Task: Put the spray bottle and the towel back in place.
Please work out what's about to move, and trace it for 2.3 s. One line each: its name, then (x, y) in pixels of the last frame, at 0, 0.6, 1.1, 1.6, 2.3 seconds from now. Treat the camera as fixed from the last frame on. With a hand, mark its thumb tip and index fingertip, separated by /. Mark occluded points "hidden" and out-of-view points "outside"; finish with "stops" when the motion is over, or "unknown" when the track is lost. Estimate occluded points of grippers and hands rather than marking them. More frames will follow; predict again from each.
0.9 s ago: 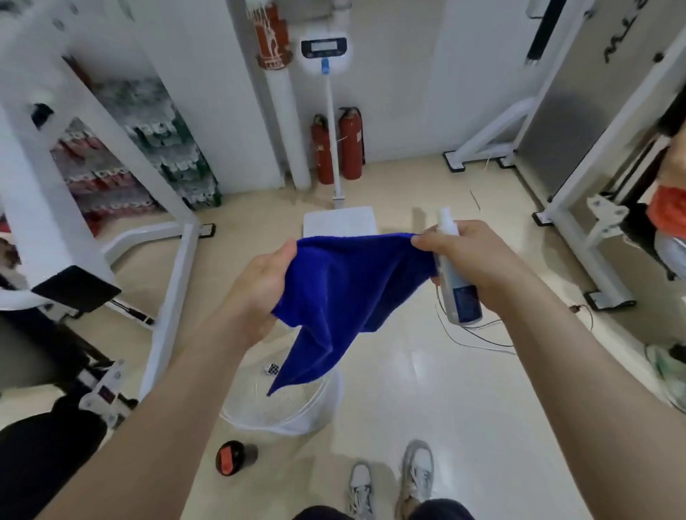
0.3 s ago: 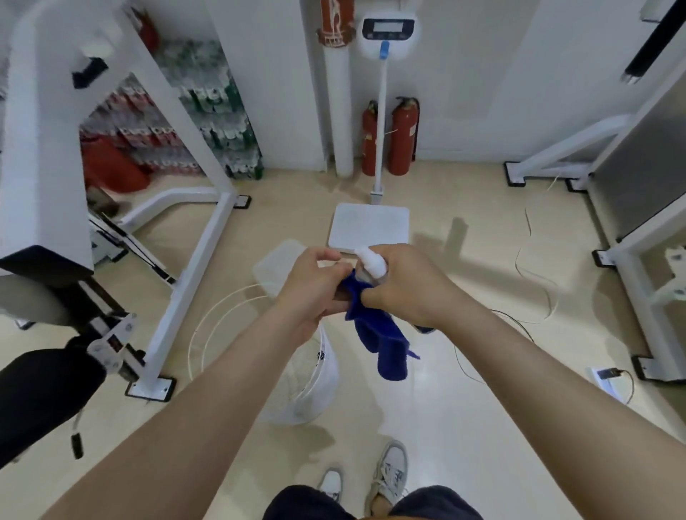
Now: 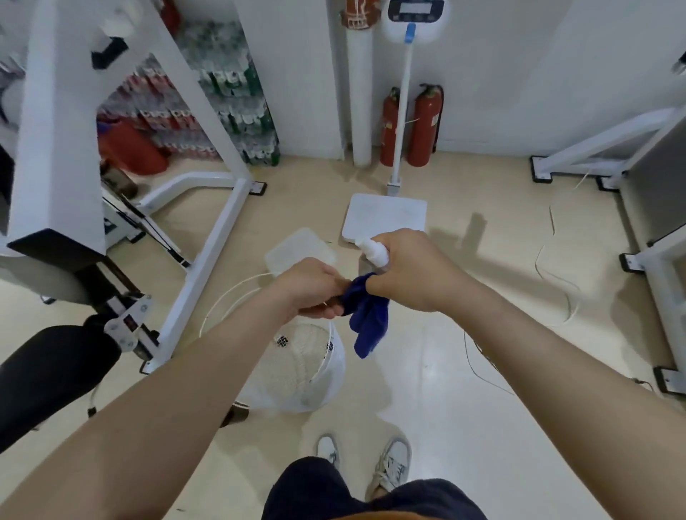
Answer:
blue towel: (366, 313) (311, 264) (272, 264) (260, 287) (280, 275)
small spray bottle with blue label: (378, 258) (333, 240) (309, 251) (292, 276) (293, 234)
left hand: (350, 286)/(350, 296) (309, 273)/(312, 270) (237, 246)/(243, 237) (237, 284)/(234, 286) (295, 230)/(293, 229)
right hand: (373, 281)/(371, 281) (308, 239)/(304, 229) (281, 253)/(290, 247) (273, 284)/(275, 276) (282, 211)/(276, 225)

